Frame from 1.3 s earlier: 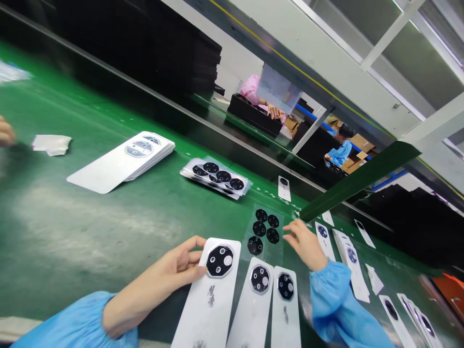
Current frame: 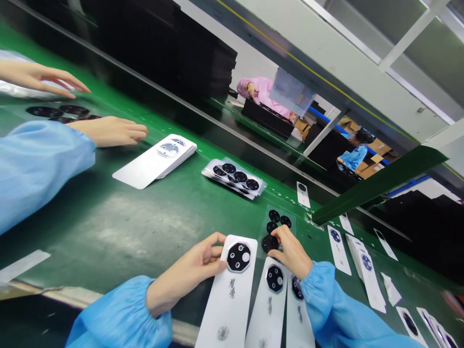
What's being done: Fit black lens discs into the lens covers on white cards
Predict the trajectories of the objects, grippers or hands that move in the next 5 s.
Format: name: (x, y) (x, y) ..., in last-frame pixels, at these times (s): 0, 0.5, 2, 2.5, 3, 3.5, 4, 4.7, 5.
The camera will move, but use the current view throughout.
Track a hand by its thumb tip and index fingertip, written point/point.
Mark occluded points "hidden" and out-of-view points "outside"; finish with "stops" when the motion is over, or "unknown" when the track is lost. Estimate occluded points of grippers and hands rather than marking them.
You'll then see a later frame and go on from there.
black lens disc: (270, 244) (270, 245) (237, 258) (237, 257) (237, 258) (237, 257) (238, 257) (242, 258) (242, 261)
left hand: (237, 260)/(232, 250) (236, 263)/(230, 251) (235, 262)/(233, 250) (234, 261)/(233, 250) (234, 262)/(233, 251) (235, 262)/(232, 251) (236, 259)/(234, 251) (242, 252)/(241, 251) (242, 252)/(242, 251)
right hand: (274, 251)/(272, 241) (274, 252)/(268, 238) (247, 272)/(242, 253) (248, 270)/(242, 252) (248, 270)/(242, 252) (248, 270)/(241, 253) (250, 268)/(242, 253) (248, 269)/(246, 257) (243, 277)/(248, 253)

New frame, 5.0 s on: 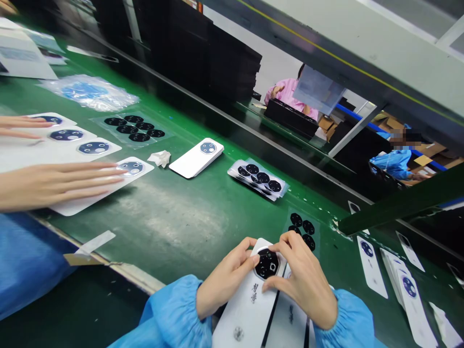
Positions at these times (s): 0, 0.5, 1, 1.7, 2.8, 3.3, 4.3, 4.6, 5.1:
right hand: (266, 279)/(271, 255) (280, 255)/(279, 256) (276, 261)/(278, 256) (281, 255)/(279, 255) (281, 254)/(279, 254) (281, 253)/(280, 254) (276, 255)/(275, 254) stops

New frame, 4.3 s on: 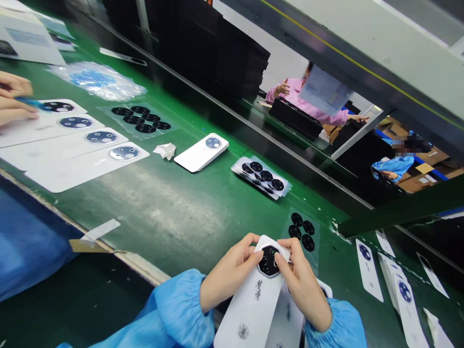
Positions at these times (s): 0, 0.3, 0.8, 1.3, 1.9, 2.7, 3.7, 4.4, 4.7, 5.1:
white card with lens cover: (256, 292) (256, 293) (257, 291) (258, 290) (259, 288) (259, 286) (260, 286) (262, 284) stops

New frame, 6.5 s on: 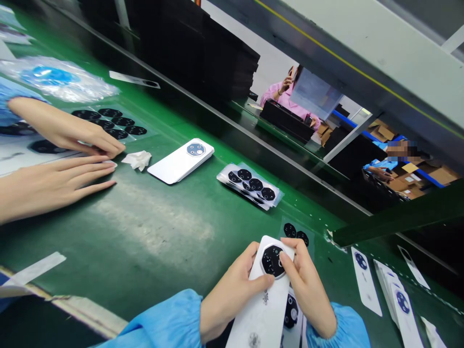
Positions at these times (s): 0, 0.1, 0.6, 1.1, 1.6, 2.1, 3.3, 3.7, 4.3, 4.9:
white card with lens cover: (264, 296) (264, 296) (264, 294) (268, 292) (258, 284) (257, 285) (257, 284) (257, 285) stops
black lens disc: (273, 261) (273, 261) (272, 258) (270, 255) (271, 252) (273, 254) stops
left hand: (277, 280)/(273, 262) (277, 280)/(273, 261) (279, 277)/(271, 259) (278, 271)/(271, 256) (273, 262)/(266, 252) (272, 261)/(266, 253) (271, 259)/(264, 252) (273, 260)/(265, 251) stops
right hand: (283, 251)/(281, 246) (283, 252)/(281, 246) (282, 248)/(279, 243) (278, 242)/(274, 238) (281, 242)/(280, 239) (283, 245)/(285, 241) (277, 246)/(280, 240) (281, 246)/(282, 241) (290, 240)/(281, 239) (294, 244)/(284, 238)

